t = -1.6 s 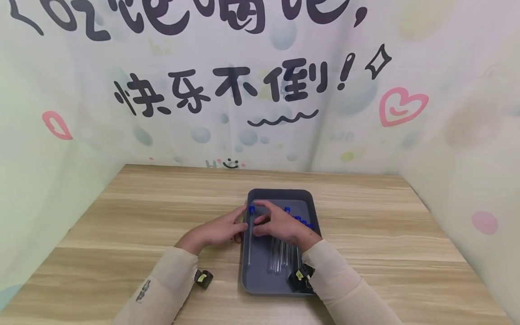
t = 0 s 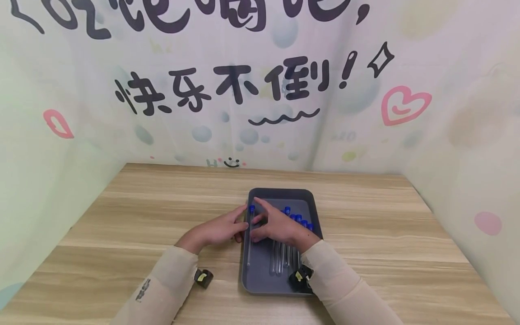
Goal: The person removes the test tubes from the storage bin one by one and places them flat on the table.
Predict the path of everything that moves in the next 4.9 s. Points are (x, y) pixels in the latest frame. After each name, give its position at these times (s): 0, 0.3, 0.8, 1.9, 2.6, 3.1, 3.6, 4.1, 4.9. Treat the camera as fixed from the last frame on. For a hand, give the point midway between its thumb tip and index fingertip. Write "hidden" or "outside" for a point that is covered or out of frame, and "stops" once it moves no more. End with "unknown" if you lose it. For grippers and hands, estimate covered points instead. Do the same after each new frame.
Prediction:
clear test tube with blue cap: (250, 236) (250, 236) (250, 235) (255, 230) (261, 227) (264, 227) (266, 224) (270, 221) (283, 218)
right hand: (252, 214) (251, 214) (251, 216) (255, 209) (260, 204) (262, 202) (263, 199) (267, 197) (278, 194)

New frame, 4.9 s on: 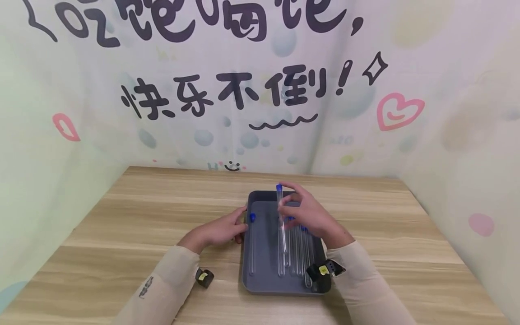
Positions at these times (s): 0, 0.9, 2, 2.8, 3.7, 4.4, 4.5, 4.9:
clear test tube with blue cap: (282, 218) (314, 220) (324, 221) (321, 230) hidden hidden hidden hidden
right hand: (278, 195) (310, 197) (322, 200) (316, 209) (316, 213) (320, 203) (319, 201) (308, 203)

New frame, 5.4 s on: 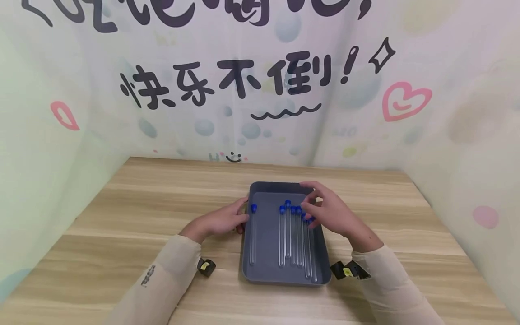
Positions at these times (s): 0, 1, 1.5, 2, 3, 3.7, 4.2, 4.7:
right hand: (299, 194) (263, 194) (259, 199) (257, 206) (254, 212) stops

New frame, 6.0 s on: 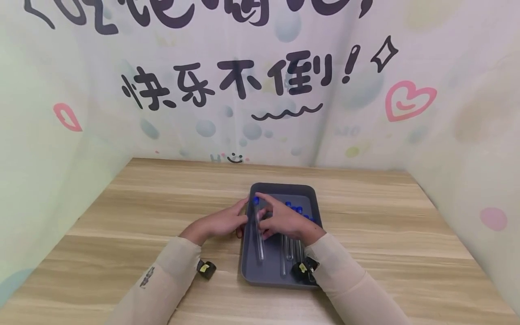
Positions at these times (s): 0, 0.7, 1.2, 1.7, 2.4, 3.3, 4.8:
clear test tube with blue cap: (259, 228) (261, 225) (270, 218) (292, 217) (320, 213) (329, 215) (330, 224)
right hand: (256, 207) (256, 203) (265, 195) (287, 195) (315, 190) (326, 195) (321, 208)

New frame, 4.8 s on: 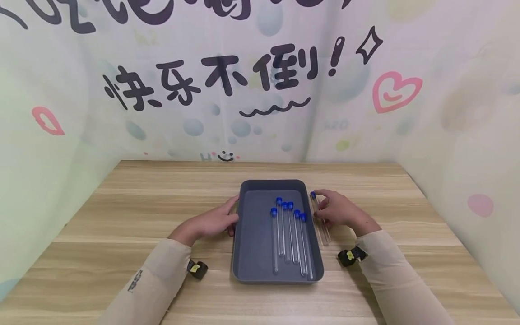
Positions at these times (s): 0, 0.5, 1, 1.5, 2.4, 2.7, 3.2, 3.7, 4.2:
right hand: (312, 203) (313, 203) (315, 195) (315, 188) (284, 186) (270, 189) (261, 195) (260, 203) (262, 202)

